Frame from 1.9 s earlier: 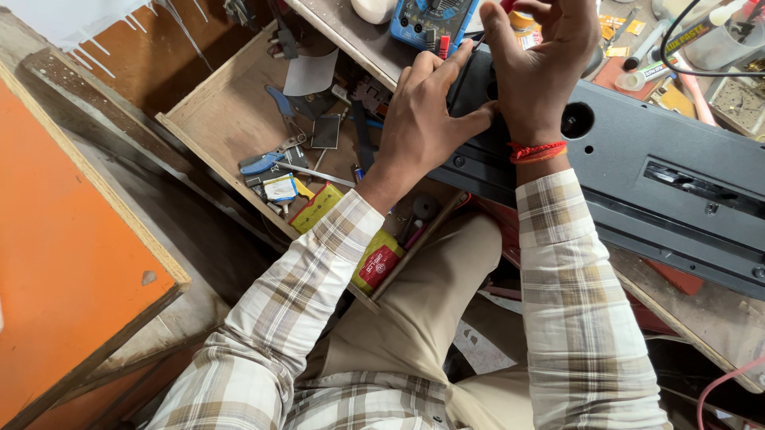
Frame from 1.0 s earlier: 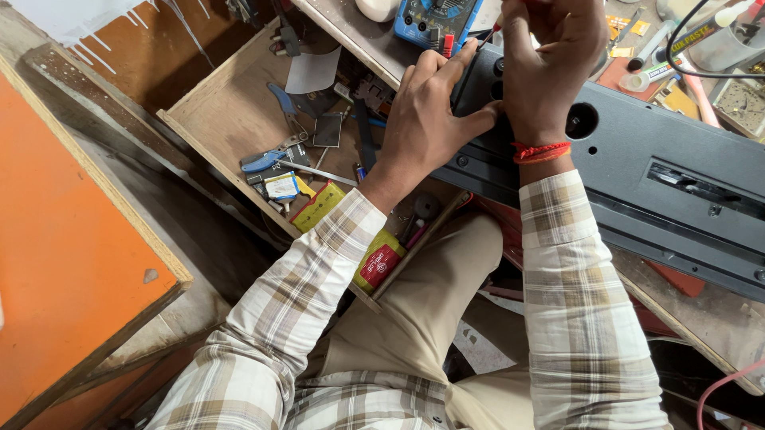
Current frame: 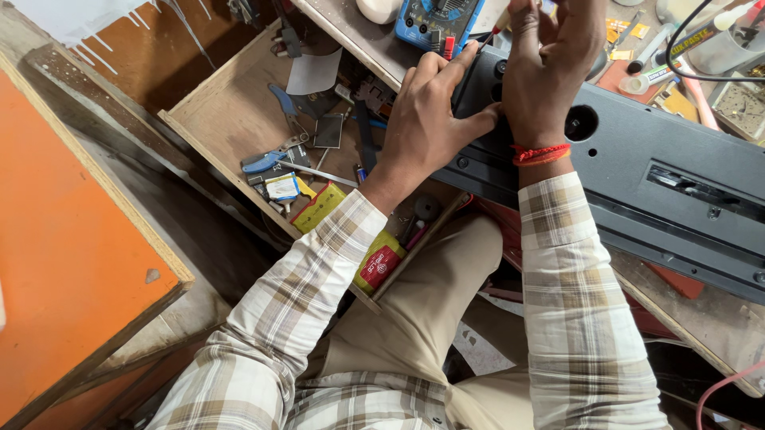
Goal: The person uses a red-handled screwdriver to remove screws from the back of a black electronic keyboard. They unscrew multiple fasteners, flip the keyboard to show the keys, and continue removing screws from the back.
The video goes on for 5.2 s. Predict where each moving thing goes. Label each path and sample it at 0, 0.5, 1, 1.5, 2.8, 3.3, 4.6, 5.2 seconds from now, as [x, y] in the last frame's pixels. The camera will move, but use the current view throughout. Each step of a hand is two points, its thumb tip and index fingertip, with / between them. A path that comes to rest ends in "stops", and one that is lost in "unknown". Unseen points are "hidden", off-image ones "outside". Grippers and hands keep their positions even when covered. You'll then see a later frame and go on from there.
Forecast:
black electronic keyboard: [626, 170] [627, 171] [628, 171] [631, 172] [631, 170] [632, 173] [627, 178] [646, 195]
red-handled screwdriver: [504, 19] [459, 109] [459, 112] [539, 34] [523, 17] [668, 24] [599, 293] [619, 290]
left hand: [496, 112]/[469, 39] [497, 121]/[470, 38] [495, 113]/[470, 39] [504, 112]/[468, 47] [507, 112]/[469, 59] [504, 113]/[468, 58] [488, 164]/[434, 98] [472, 219]/[426, 146]
right hand: [525, 0]/outside [506, 28]/[483, 26] [484, 121]/[462, 99] [551, 32]/[584, 1] outside [684, 39]/[661, 45] [699, 266]/[613, 241] [668, 243]/[640, 250]

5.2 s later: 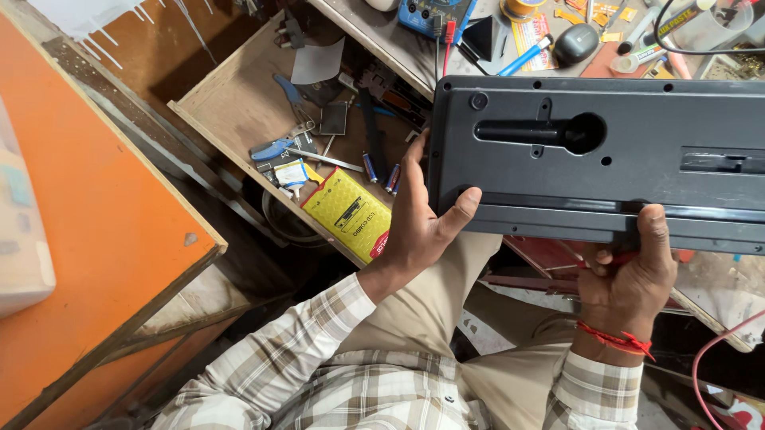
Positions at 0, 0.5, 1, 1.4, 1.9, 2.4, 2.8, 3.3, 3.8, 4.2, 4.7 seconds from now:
black electronic keyboard: [639, 165] [651, 161] [549, 296] [547, 295] [573, 253] [602, 170] [626, 166] [634, 170] [635, 172] [659, 169] [659, 167]
red-handled screwdriver: [617, 259] [640, 258] hidden hidden hidden [589, 255] [601, 258] [607, 262] [610, 263] [597, 262] [605, 262]
left hand: [477, 194]/[430, 128] [385, 138]/[425, 123] [373, 114]/[403, 92] [387, 112]/[406, 102] [373, 136]/[399, 124] [378, 147]/[407, 130] [409, 181]/[417, 176] [419, 182]/[432, 174] [414, 178]/[426, 170] [420, 127]/[446, 109] [406, 120]/[441, 110]
right hand: [661, 212]/[635, 221] [662, 232]/[691, 231] [570, 277]/[554, 234] [569, 276]/[555, 236] [571, 253]/[578, 237] [620, 240]/[603, 243] [649, 242]/[618, 249] [656, 247]/[624, 248] [657, 247]/[625, 251] [676, 234]/[641, 223] [670, 247]/[638, 236]

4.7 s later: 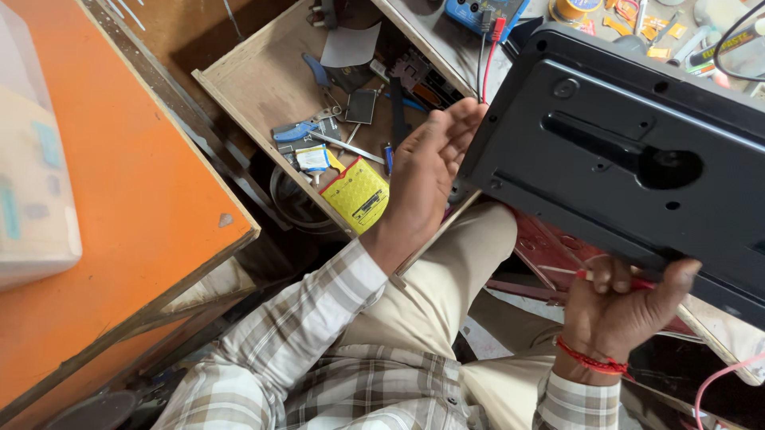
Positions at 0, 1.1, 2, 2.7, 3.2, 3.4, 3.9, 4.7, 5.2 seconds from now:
black electronic keyboard: [691, 191] [639, 202] [671, 170] [600, 297] [566, 286] [573, 279] [615, 154] [657, 213] [612, 203]
red-handled screwdriver: [622, 281] [581, 272] [621, 272] hidden hidden hidden [616, 246] [594, 299] [552, 295]
left hand: [437, 116]/[474, 109] [416, 110]/[441, 108] [457, 150]/[460, 124] [410, 124]/[443, 107] [402, 120]/[441, 91] [396, 124]/[428, 99] [387, 135]/[417, 120] [435, 145]/[451, 103] [423, 133]/[435, 103]
right hand: [692, 274]/[659, 258] [652, 273]/[653, 266] [701, 251]/[670, 242] [634, 267]/[606, 255] [619, 259]/[594, 236] [615, 269]/[613, 233] [658, 216]/[646, 217] [657, 277]/[629, 268] [607, 255]/[589, 268]

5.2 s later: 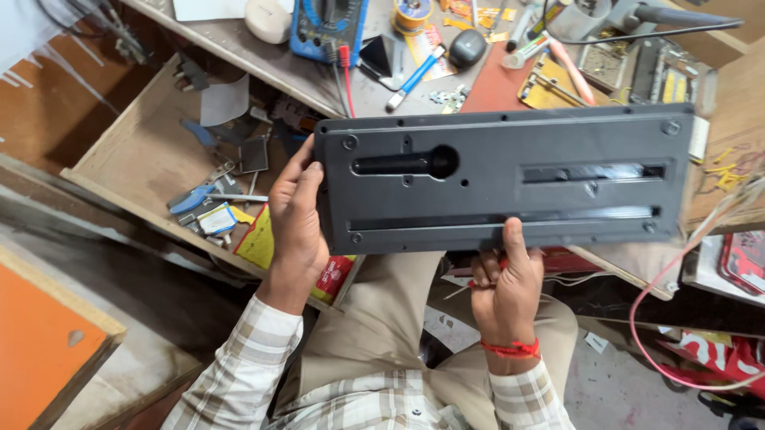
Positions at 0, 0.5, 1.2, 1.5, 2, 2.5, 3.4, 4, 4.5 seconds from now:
black electronic keyboard: [502, 179] [490, 171] [504, 166] [501, 165] stops
red-handled screwdriver: [484, 277] [512, 291] [444, 180] [384, 162] [373, 166] [365, 167] stops
left hand: [316, 165]/[321, 134] [318, 156]/[317, 130] [334, 184]/[334, 139] [337, 184]/[338, 141] [345, 187]/[343, 143] stops
right hand: [518, 225]/[507, 241] [540, 245]/[519, 243] [475, 177]/[491, 173] [397, 154]/[418, 153] [381, 159]/[398, 159] [367, 160]/[381, 160] [373, 157]/[390, 159] [371, 158]/[390, 159] [364, 161]/[381, 164]

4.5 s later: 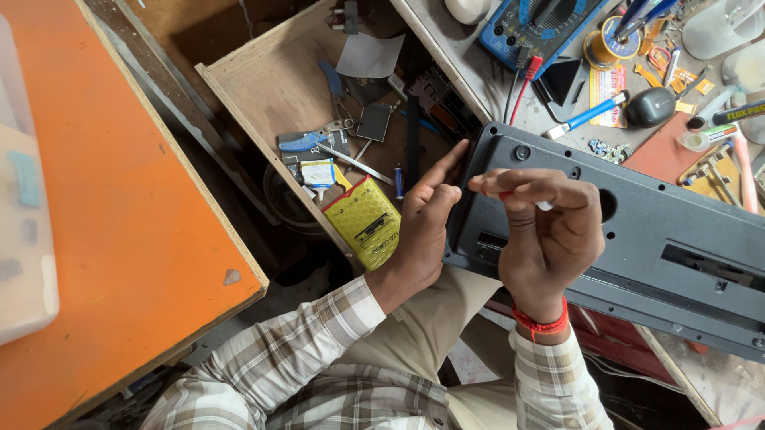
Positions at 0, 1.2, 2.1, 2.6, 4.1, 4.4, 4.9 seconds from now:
black electronic keyboard: [631, 241] [631, 242] [632, 238] [632, 240] [629, 260] [636, 261] [568, 331]
red-handled screwdriver: [509, 195] [503, 177] [504, 189] [510, 189] [574, 340] [581, 339] hidden
left hand: [457, 191]/[468, 145] [457, 189]/[469, 139] [459, 187]/[471, 139] [457, 189]/[470, 143] [457, 184]/[468, 151] [442, 180]/[459, 152] [404, 155]/[452, 146]
right hand: [516, 189]/[531, 199] [518, 153]/[531, 155] [511, 177]/[529, 177] [530, 177]/[552, 183] [652, 325]/[606, 294] [628, 315]/[612, 300] [599, 344]/[592, 311]

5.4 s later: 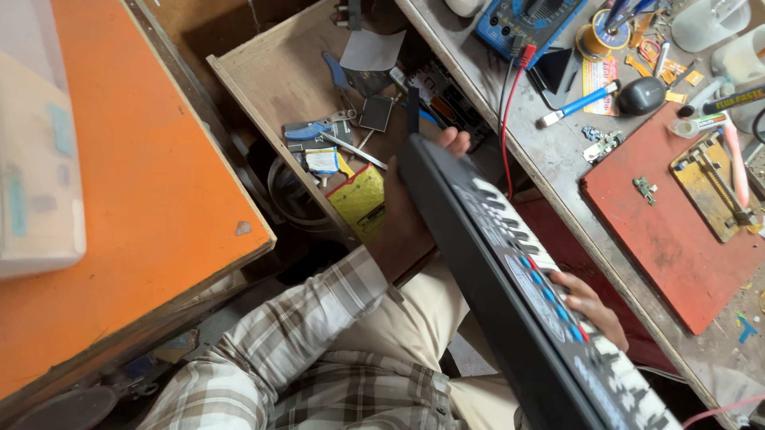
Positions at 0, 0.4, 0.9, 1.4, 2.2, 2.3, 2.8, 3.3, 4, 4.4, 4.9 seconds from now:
black electronic keyboard: [532, 308] [569, 313] [595, 325] [636, 216] [633, 239] [632, 242] [611, 253] [583, 247] [593, 249] [600, 256] [604, 257]
red-handled screwdriver: hidden hidden hidden [585, 305] [577, 323] [578, 324] [555, 328] [551, 333] [701, 373] [737, 242] [692, 224]
left hand: [401, 144]/[449, 141] [395, 147]/[439, 137] [399, 145]/[453, 134] [420, 163]/[437, 130] [439, 186]/[460, 142] [440, 187]/[461, 143] [444, 188]/[449, 149] [461, 207]/[454, 169] [458, 219]/[453, 177] [466, 221]/[460, 178] [470, 222]/[460, 179]
right hand: [582, 348]/[578, 303] [596, 327]/[594, 288] [602, 325]/[602, 311] [641, 275]/[612, 270] [641, 295]/[608, 289] [639, 298]/[604, 291] [608, 301]/[584, 299] [587, 306]/[566, 304] [737, 407]/[755, 406] outside [696, 226]/[742, 233]

